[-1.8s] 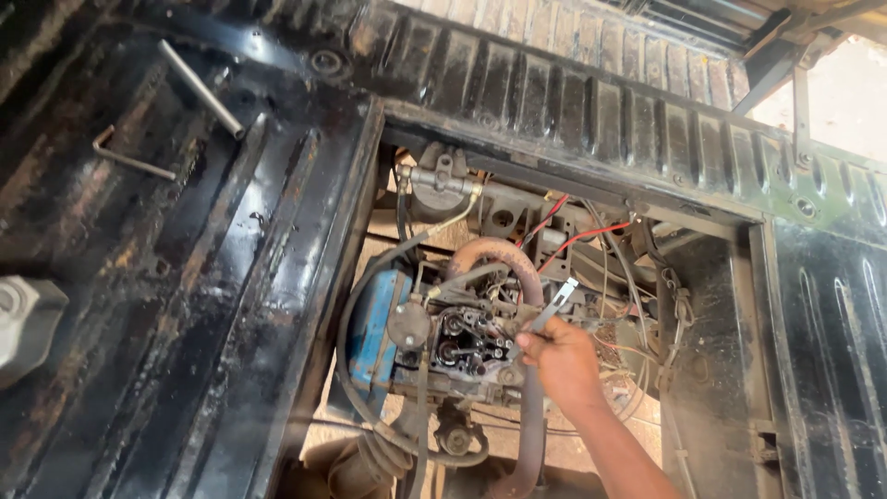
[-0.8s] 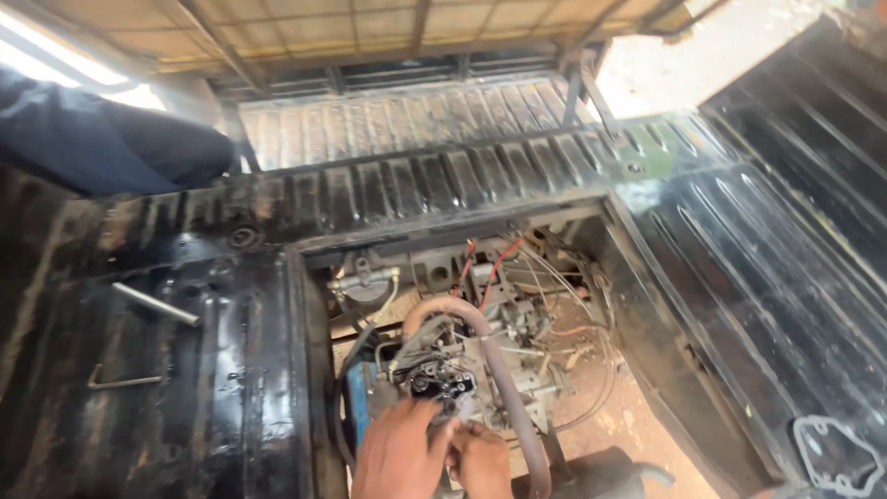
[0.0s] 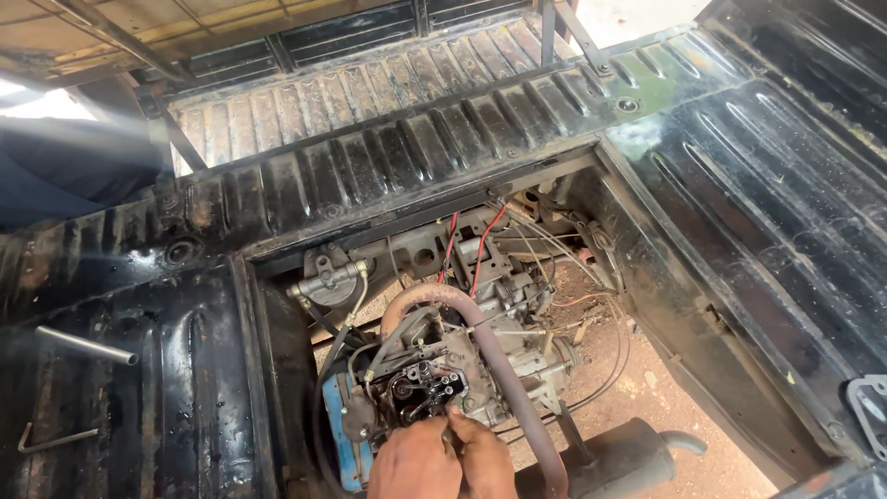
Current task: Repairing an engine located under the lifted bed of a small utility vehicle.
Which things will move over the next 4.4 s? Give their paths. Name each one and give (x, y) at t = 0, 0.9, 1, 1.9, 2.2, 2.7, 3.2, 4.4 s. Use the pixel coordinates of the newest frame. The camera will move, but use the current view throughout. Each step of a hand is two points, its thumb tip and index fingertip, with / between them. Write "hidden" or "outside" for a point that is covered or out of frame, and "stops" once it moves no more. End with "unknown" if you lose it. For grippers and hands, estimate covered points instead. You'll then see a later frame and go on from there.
thin flat metal blade: hidden hidden hidden hidden hidden (512, 412) (457, 441) hidden
left hand: (446, 430)/(448, 429) (443, 427)/(449, 419) (442, 428)/(449, 421) (449, 419)/(454, 414) (460, 425)/(460, 391) (426, 409)/(432, 362) (433, 424)/(454, 392) (452, 434)/(460, 383)
right hand: (456, 409)/(445, 417) (459, 409)/(452, 412) (459, 409)/(451, 412) (466, 407)/(458, 405) (465, 412)/(457, 410) (515, 405)/(500, 413) (464, 417)/(451, 424) (466, 407)/(455, 408)

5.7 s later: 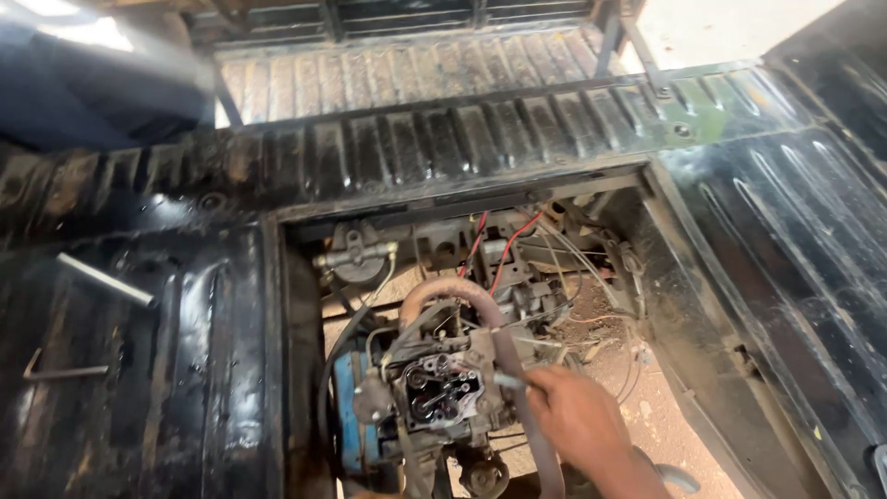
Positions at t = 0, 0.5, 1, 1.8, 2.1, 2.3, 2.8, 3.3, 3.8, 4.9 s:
thin flat metal blade: (518, 384) (497, 368) (477, 354) (480, 365) (482, 369) (484, 376) (486, 412) (484, 393) (482, 375) hidden
right hand: (534, 391)/(529, 376) (473, 375)/(478, 367) (489, 343)/(486, 352) (488, 355)/(492, 349) (494, 368)/(492, 354) (494, 361)/(498, 359) (491, 407)/(500, 393) (488, 356)/(498, 350) (486, 362)/(495, 360) (488, 427)/(499, 415)

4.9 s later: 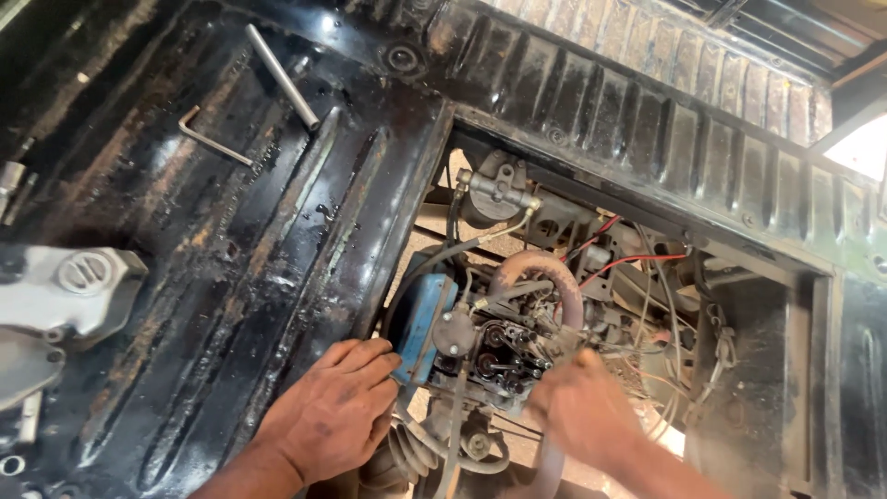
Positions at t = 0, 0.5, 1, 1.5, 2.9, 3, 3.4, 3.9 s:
thin flat metal blade: hidden (571, 397) (592, 429) (616, 466) hidden hidden (583, 386) (551, 387)
left hand: (387, 414)/(386, 390) (387, 413)/(386, 391) (431, 472)/(432, 446) (424, 457)/(417, 441) (393, 427)/(381, 399) stops
right hand: (528, 419)/(541, 414) (579, 407)/(575, 397) unknown

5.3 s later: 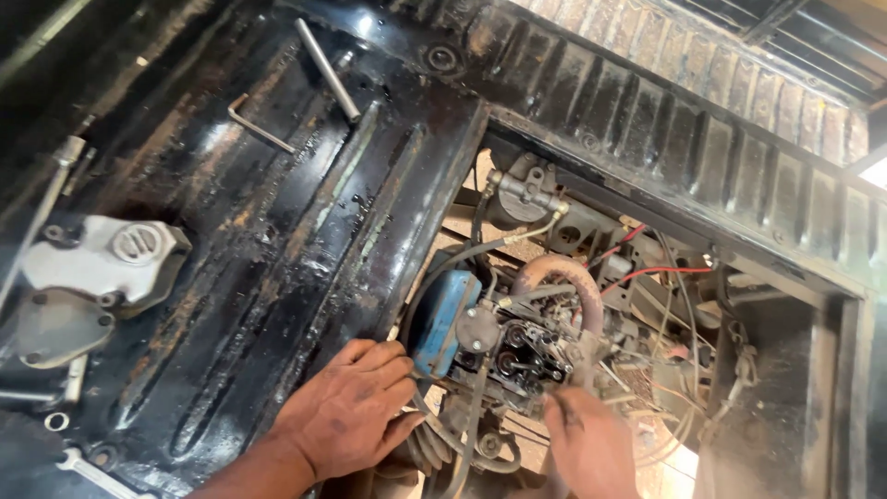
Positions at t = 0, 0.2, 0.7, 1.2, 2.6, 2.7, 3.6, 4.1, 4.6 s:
dark-handled scraper: hidden hidden hidden hidden outside outside (590, 473) (604, 446) (579, 431)
left hand: (421, 420)/(404, 399) (420, 420)/(405, 399) (419, 419)/(404, 396) (419, 423)/(405, 398) (178, 419)/(156, 376) (295, 422)/(276, 375) (518, 434)/(487, 408) (518, 414)/(504, 388) (527, 423)/(507, 412)
right hand: (557, 398)/(562, 397) (549, 413)/(552, 409) (561, 391)/(567, 393) (552, 440)/(551, 428) outside outside unknown

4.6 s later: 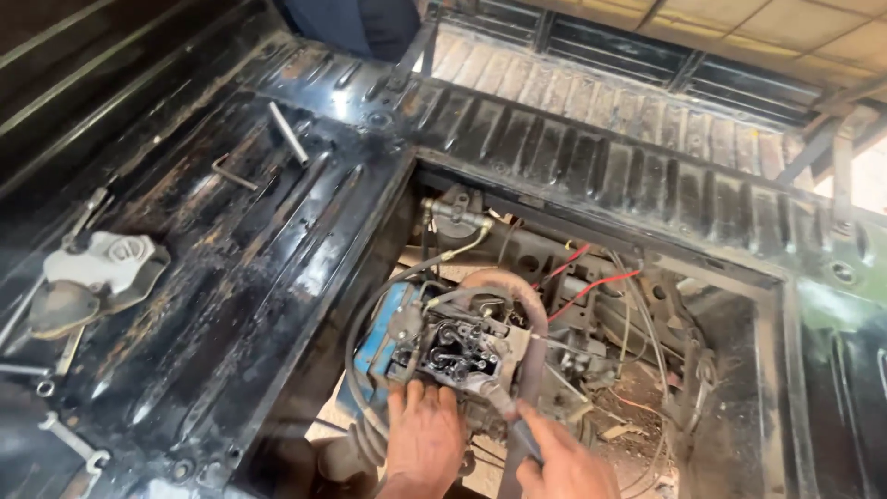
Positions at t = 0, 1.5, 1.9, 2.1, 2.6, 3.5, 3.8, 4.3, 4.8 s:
dark-handled scraper: (517, 423) (489, 386) (487, 380) (489, 385) (488, 392) (484, 395) (480, 390) stops
left hand: (462, 411)/(445, 404) (463, 432)/(470, 390) (463, 429)/(468, 387) (463, 428)/(466, 385) (462, 430)/(463, 383) (462, 433)/(459, 378) (461, 442)/(456, 372) stops
right hand: (533, 471)/(521, 399) (522, 406)/(495, 381) (518, 404)/(489, 380) (518, 414)/(493, 386) (516, 421)/(494, 384) (504, 423)/(488, 389) (498, 421)/(485, 385) (492, 421)/(480, 383) (489, 424)/(479, 384)

